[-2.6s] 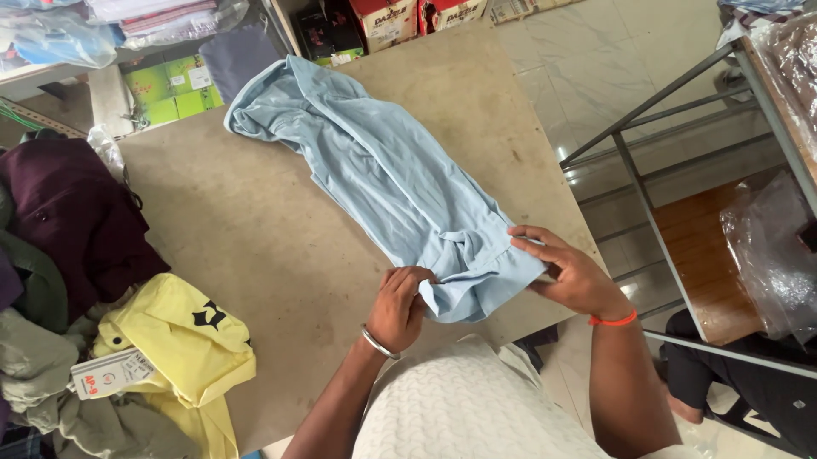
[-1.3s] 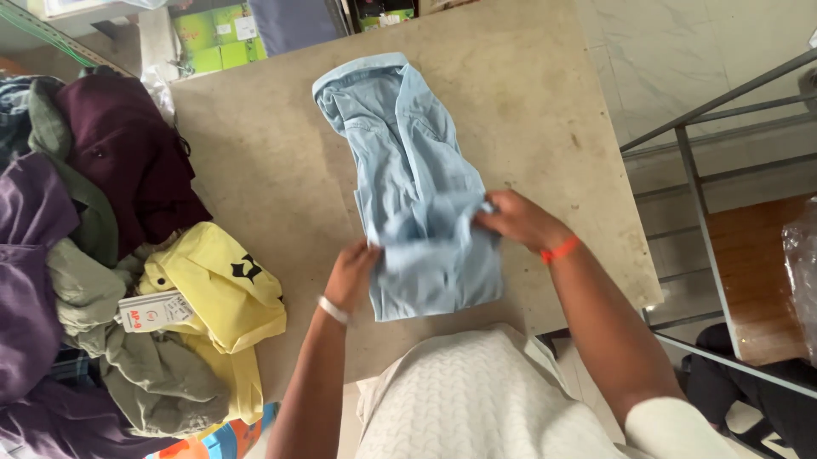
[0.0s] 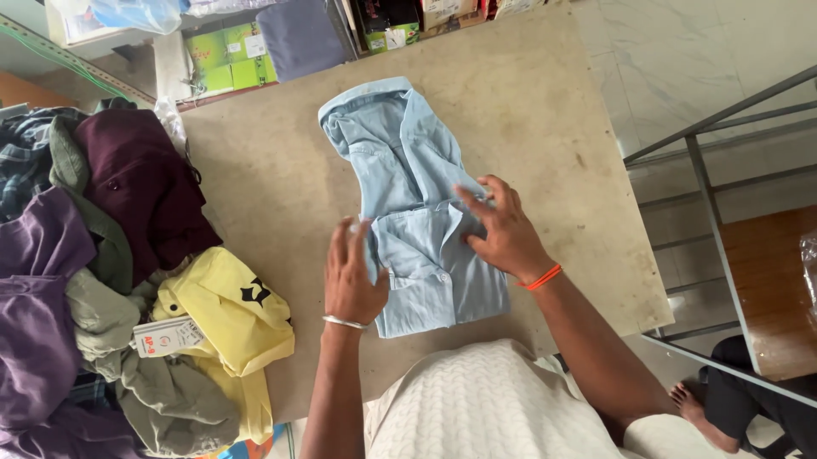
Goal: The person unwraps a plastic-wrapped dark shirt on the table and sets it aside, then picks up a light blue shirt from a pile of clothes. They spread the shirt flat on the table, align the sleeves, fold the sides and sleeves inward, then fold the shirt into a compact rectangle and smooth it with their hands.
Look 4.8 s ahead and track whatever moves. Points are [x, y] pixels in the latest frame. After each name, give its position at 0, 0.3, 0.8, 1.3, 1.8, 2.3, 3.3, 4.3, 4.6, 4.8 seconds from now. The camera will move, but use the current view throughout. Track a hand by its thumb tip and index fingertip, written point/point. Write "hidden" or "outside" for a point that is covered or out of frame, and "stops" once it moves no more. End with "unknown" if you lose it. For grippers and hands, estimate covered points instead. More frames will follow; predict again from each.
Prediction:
left hand: [385, 268]/[363, 223] [399, 266]/[399, 252] [399, 273]/[375, 247] [415, 292]/[400, 287] [414, 234]/[394, 204] [377, 237]/[372, 228] [431, 231]/[409, 199] [385, 159]/[369, 124] [381, 168]/[359, 134] [377, 168]/[359, 136]
right hand: [466, 238]/[460, 191] [447, 239]/[443, 224] [433, 256]/[433, 231] [430, 262]/[426, 225] [469, 232]/[481, 195] [469, 222]/[475, 186] [431, 233]/[423, 201] [409, 159]/[410, 122] stops

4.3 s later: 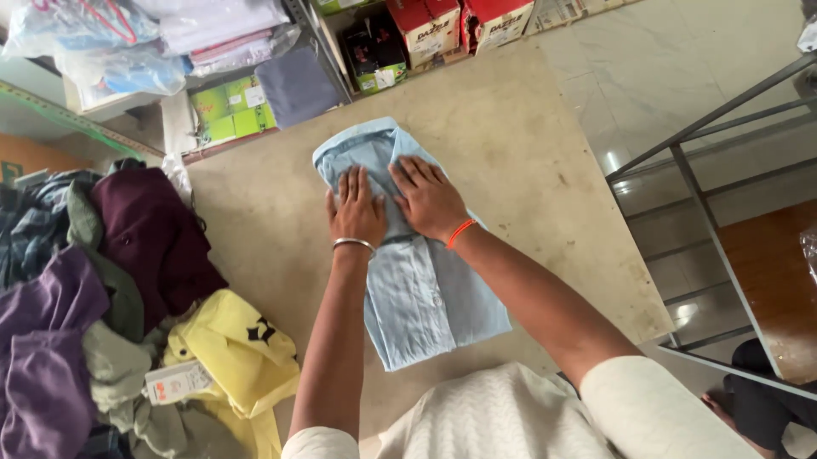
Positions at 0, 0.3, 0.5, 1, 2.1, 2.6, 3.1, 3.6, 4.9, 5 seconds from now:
left hand: [377, 197]/[359, 166] [374, 206]/[351, 177] [371, 207]/[351, 178] [369, 209]/[352, 179] [384, 278]/[359, 272] [364, 282]/[357, 281] [360, 275]/[358, 265] [370, 273]/[362, 259] [422, 261]/[394, 233] [421, 261]/[394, 233]
right hand: [399, 195]/[396, 161] [403, 195]/[403, 160] [400, 196]/[401, 161] [403, 212]/[408, 168] [487, 280]/[491, 246] [487, 280]/[490, 248] [492, 280]/[486, 252] [490, 281]/[486, 254] [443, 268]/[445, 230] [442, 267]/[445, 229]

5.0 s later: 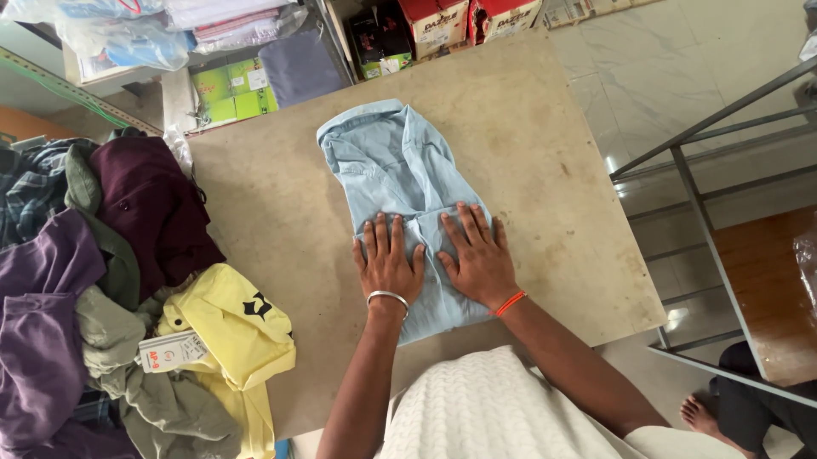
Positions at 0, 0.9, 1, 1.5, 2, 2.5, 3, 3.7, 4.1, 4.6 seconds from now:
light blue collared shirt: [412, 219] [415, 225] [418, 235] [425, 286] [418, 250] [411, 249] stops
left hand: [420, 246]/[393, 216] [393, 348]/[396, 325] [390, 355]/[393, 337] [375, 379]/[373, 364] [349, 237]/[347, 236] [360, 221]/[341, 199] [394, 213]/[371, 192] [393, 201]/[365, 172] [341, 252]/[307, 230] [346, 286]/[322, 264]
right hand: [440, 253]/[444, 214] [501, 320]/[488, 309] [507, 328]/[495, 318] [512, 341]/[505, 322] [440, 199]/[442, 195] [427, 198]/[434, 166] [395, 205]/[391, 184] [405, 210]/[404, 174] [423, 313]/[397, 259] [423, 319]/[402, 284]

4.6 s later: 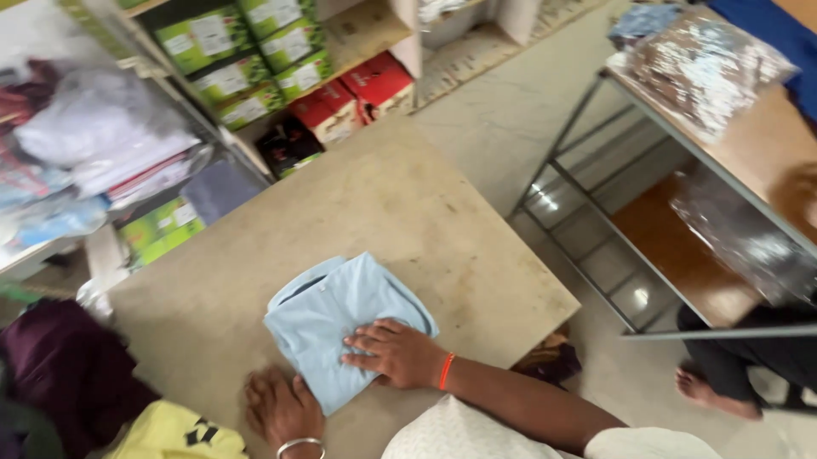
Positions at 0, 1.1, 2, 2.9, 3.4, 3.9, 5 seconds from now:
light blue collared shirt: [347, 325] [347, 325] [347, 325] [347, 325] [347, 325] [355, 320] [420, 275]
left hand: [303, 377]/[274, 364] [308, 378]/[278, 366] [309, 378]/[279, 367] [307, 377]/[277, 366] [304, 379]/[275, 369] [275, 392]/[258, 375] [289, 379]/[268, 366]
right hand: [376, 383]/[345, 357] [384, 378]/[350, 356] [382, 379]/[348, 356] [381, 380]/[347, 357] [380, 379]/[346, 358] [365, 358]/[345, 346] [464, 251]/[454, 256]

